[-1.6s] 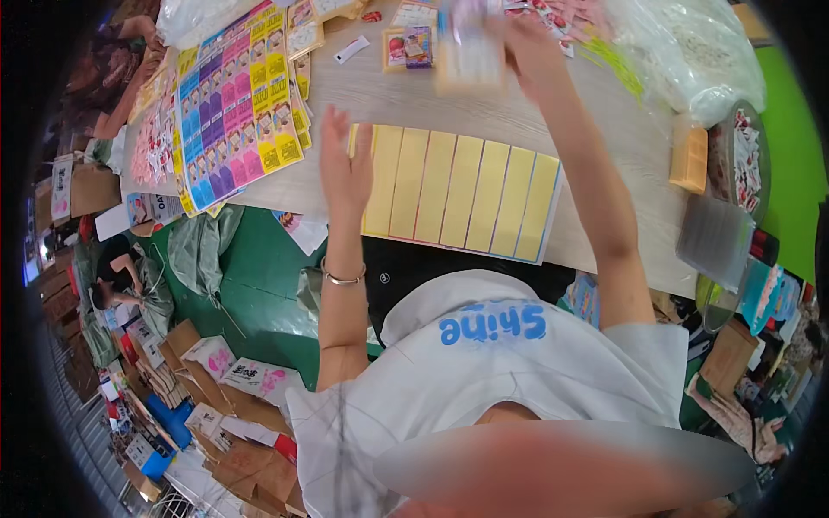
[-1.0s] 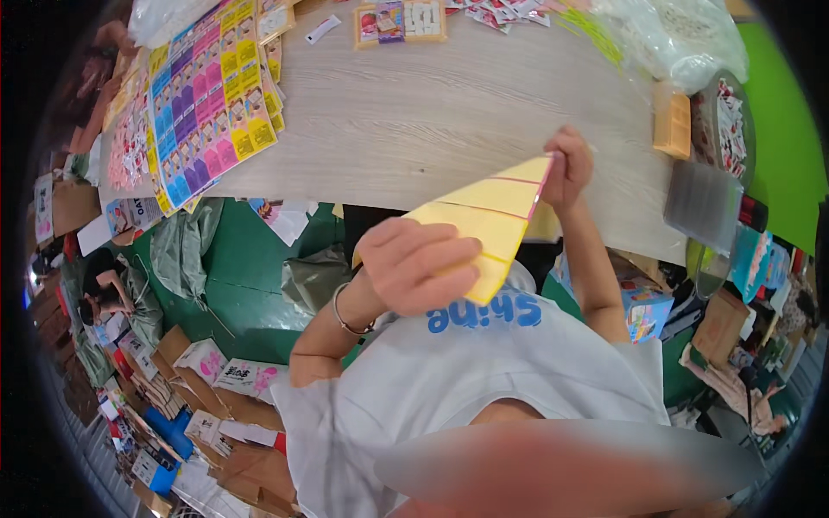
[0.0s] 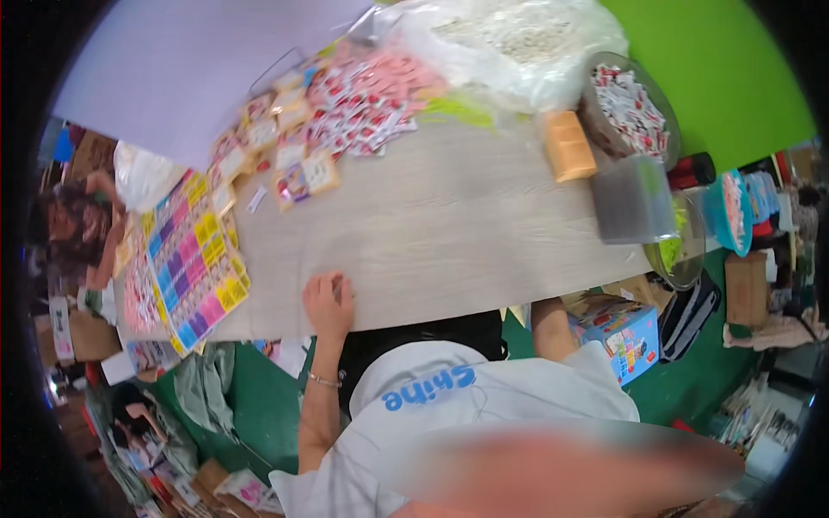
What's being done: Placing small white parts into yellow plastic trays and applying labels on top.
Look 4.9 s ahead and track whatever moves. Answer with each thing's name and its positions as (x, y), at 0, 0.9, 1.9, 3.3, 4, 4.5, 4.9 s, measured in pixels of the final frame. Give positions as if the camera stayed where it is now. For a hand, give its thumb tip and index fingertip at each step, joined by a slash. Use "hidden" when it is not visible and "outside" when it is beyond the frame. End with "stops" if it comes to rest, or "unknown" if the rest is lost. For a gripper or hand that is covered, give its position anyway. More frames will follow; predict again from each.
filled, labelled yellow tray: (320, 172) (320, 172) (320, 172) (327, 162) (300, 101) hidden hidden
filled, labelled yellow tray: (291, 185) (291, 185) (291, 185) (289, 175) (265, 121) hidden hidden
yellow plastic compartment tray: hidden (572, 135) (472, 161) (366, 209) (366, 209) (341, 200) (319, 208)
yellow plastic compartment tray: hidden hidden hidden (409, 193) (409, 193) (398, 199) (375, 197)
yellow plastic compartment tray: hidden hidden hidden (567, 139) (577, 140) (437, 176) (422, 190)
left hand: (345, 280)/(340, 277) (421, 236)/(418, 234) (448, 203)/(447, 197) (344, 177)/(318, 148) (323, 113)/(299, 95) (407, 238)/(399, 192) (429, 231)/(419, 186)
right hand: (522, 245)/(525, 239) (567, 158)/(570, 165) (487, 201)/(497, 205) (573, 155)/(588, 158) (585, 162)/(593, 170) (437, 212)/(446, 216) (564, 150)/(576, 154)

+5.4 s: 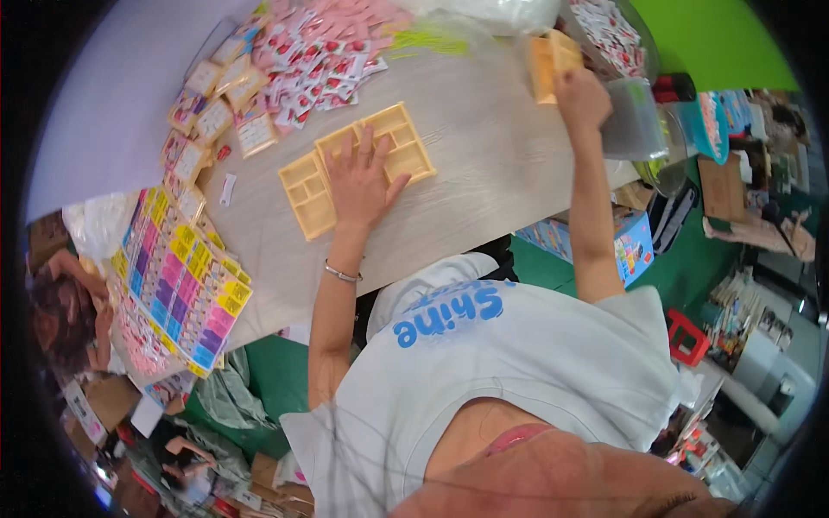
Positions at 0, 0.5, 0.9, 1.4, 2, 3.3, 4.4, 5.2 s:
yellow plastic compartment tray: (308, 196) (296, 202) (290, 205) stops
yellow plastic compartment tray: (347, 166) (331, 174) stops
yellow plastic compartment tray: (398, 144) (377, 152) (366, 160) stops
yellow plastic compartment tray: (562, 60) (418, 134) (424, 129) (419, 133) (405, 131) (413, 139) stops
yellow plastic compartment tray: hidden hidden (547, 67) (501, 100) (462, 124) stops
left hand: (405, 175)/(384, 139) (407, 175)/(381, 136) (441, 154)/(418, 115) (435, 162)/(407, 119) (468, 143)/(446, 97) (451, 152)/(423, 102) (463, 159)/(450, 126) (472, 173)/(464, 141)
right hand: (555, 75)/(563, 83) (447, 133)/(458, 131) (541, 79)/(549, 83) (505, 125)/(511, 128) (490, 10)/outside outside (522, 97)/(514, 99) (483, 134)/(484, 123)

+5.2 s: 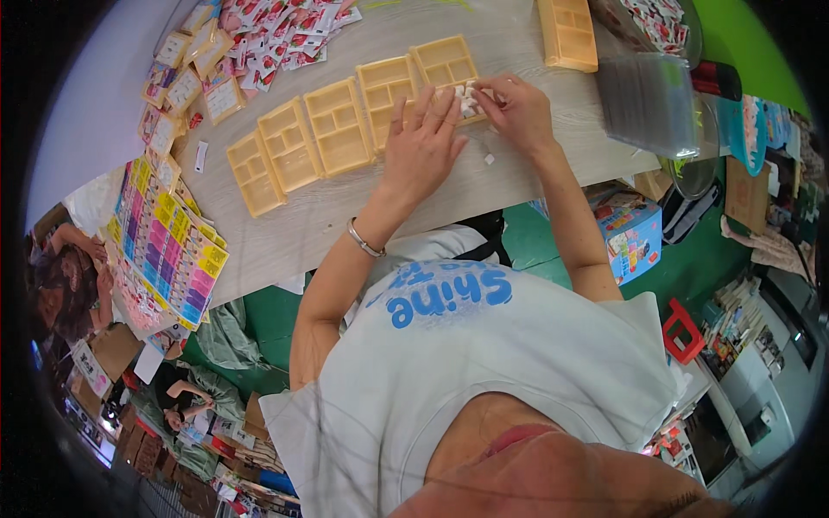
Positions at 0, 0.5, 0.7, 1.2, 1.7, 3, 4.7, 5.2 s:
left hand: (458, 138)/(451, 101) (478, 157)/(466, 99) (478, 155)/(464, 96) (457, 151)/(457, 110) (475, 153)/(469, 102) (415, 117)/(416, 84) (449, 101)/(447, 75) (462, 130)/(470, 87)
right hand: (474, 94)/(476, 81) (493, 148)/(496, 139) (508, 107)/(509, 100) (470, 100)/(470, 88) (490, 91)/(487, 79) (483, 121)/(477, 110) (467, 121)/(467, 111) (490, 113)/(481, 99)

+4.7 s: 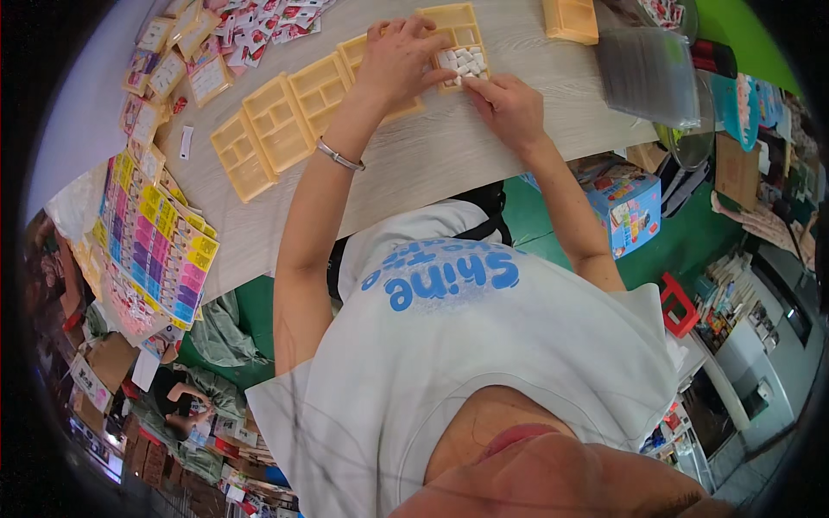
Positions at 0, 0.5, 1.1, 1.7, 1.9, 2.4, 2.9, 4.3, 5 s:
handful of small white parts: hidden hidden hidden hidden hidden hidden outside (403, 91) (408, 88)
left hand: (450, 71)/(447, 45) (463, 99)/(471, 56) (410, 72)/(390, 19) (413, 107)/(382, 44) (419, 110)/(386, 42) (338, 105)/(302, 67) (409, 117)/(375, 48) (363, 88)/(356, 82) (424, 129)/(398, 84)
right hand: (468, 90)/(469, 80) (492, 82)/(484, 68) (497, 87)/(487, 66) outside outside outside outside (425, 80)/(420, 69) (428, 76)/(424, 64)

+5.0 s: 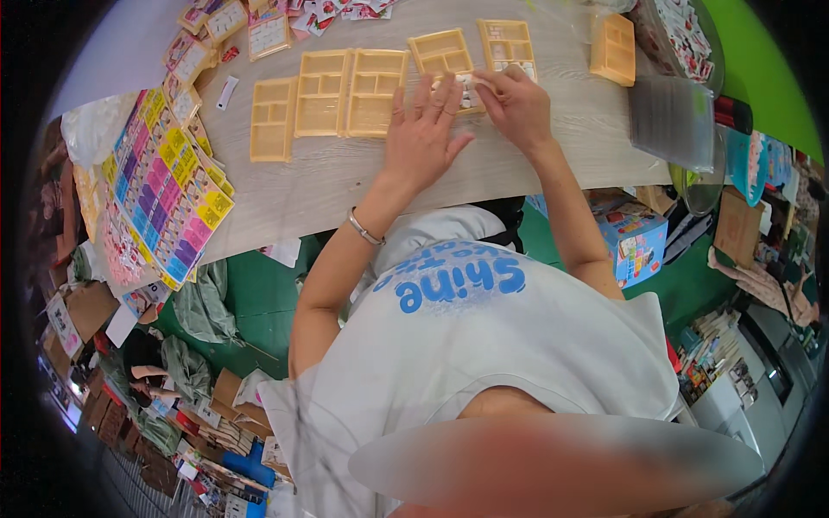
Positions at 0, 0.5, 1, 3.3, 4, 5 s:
left hand: (464, 133)/(451, 86) (469, 143)/(452, 94) (475, 148)/(456, 91) (449, 109)/(445, 78) (449, 99)/(454, 69) (459, 106)/(462, 84)
right hand: (479, 85)/(478, 74) (470, 92)/(472, 85) (473, 87)/(475, 81) outside outside (491, 84)/(481, 79)

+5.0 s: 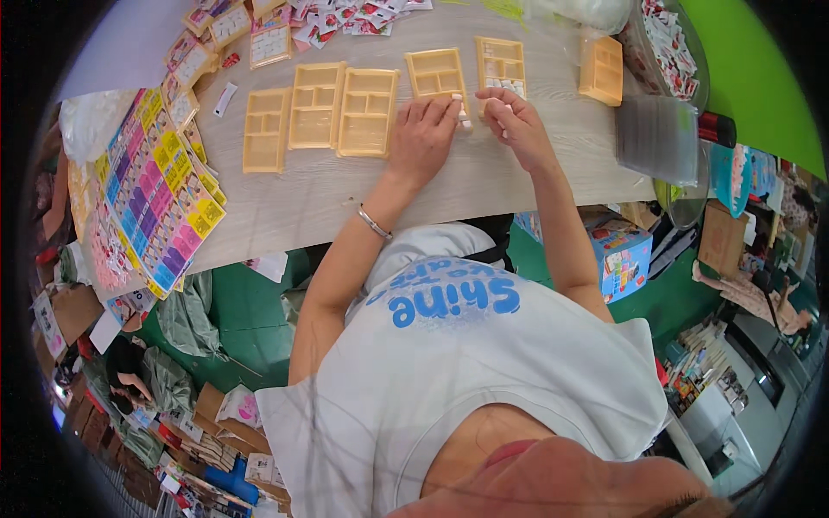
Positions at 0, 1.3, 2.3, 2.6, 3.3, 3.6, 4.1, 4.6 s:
yellow plastic compartment tray: (367, 113) (367, 113) (367, 113) (367, 113) (367, 113) (367, 113) (367, 113) (386, 121)
left hand: (453, 123)/(457, 101) (434, 153)/(439, 135) (449, 129)/(448, 106) (449, 130)/(448, 105) (484, 160)/(467, 101) (485, 154)/(462, 92) (381, 165)/(381, 102) (421, 161)/(397, 93)
right hand: (486, 102)/(476, 97) (504, 132)/(506, 120) (463, 108)/(467, 97) (461, 110)/(460, 104) (625, 17)/(612, 12) outside outside outside

